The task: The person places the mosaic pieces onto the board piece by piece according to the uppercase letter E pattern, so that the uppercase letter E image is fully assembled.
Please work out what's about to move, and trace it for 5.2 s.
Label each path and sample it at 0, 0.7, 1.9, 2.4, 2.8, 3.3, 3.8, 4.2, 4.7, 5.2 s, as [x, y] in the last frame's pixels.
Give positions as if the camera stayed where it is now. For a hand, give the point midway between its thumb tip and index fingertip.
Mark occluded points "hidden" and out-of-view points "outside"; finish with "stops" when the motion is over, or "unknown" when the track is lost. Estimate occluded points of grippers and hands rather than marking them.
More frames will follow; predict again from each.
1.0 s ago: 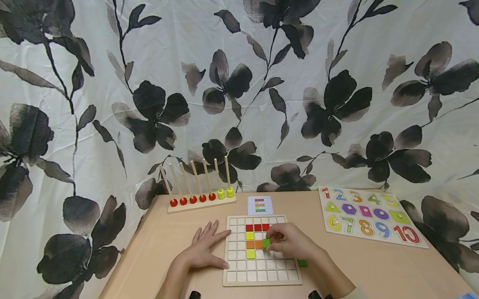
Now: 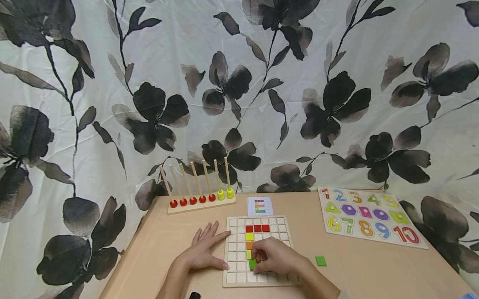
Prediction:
green square mosaic tile: [302, 262] [302, 262] [302, 262] [302, 262] [302, 262] [301, 260] [302, 260] [301, 257] [301, 255] [301, 250]
right hand: [252, 269] [251, 270] [277, 242] [288, 246] [294, 253] [299, 262] [300, 264] [300, 261] [299, 259] [297, 251]

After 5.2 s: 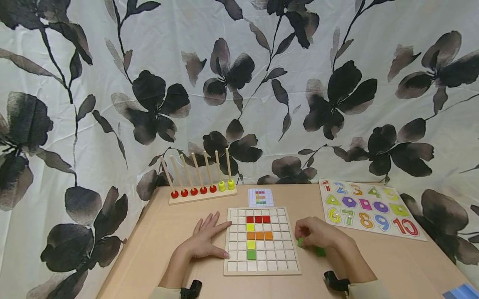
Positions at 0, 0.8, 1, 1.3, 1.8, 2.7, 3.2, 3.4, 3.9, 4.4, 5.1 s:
green square mosaic tile: [302, 242] [289, 225] [282, 227] [277, 229] [267, 238] [262, 251] [262, 256] stops
right hand: [297, 243] [288, 227] [282, 229] [277, 233] [267, 242] [262, 256] [262, 260] [261, 260] [261, 260] [264, 253] [291, 232]

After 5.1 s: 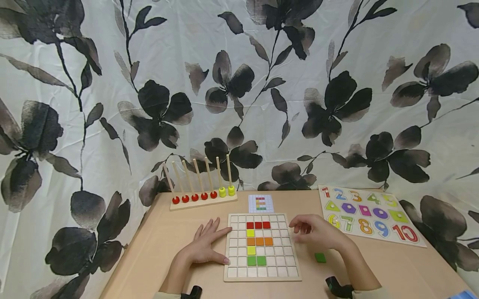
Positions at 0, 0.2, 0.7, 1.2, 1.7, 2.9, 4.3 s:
green square mosaic tile: [320, 257] [320, 257] [320, 257] [320, 258] [319, 254] [298, 236] [271, 259]
right hand: [291, 236] [295, 235] [314, 252] [317, 261] [315, 258] [296, 236] [270, 263]

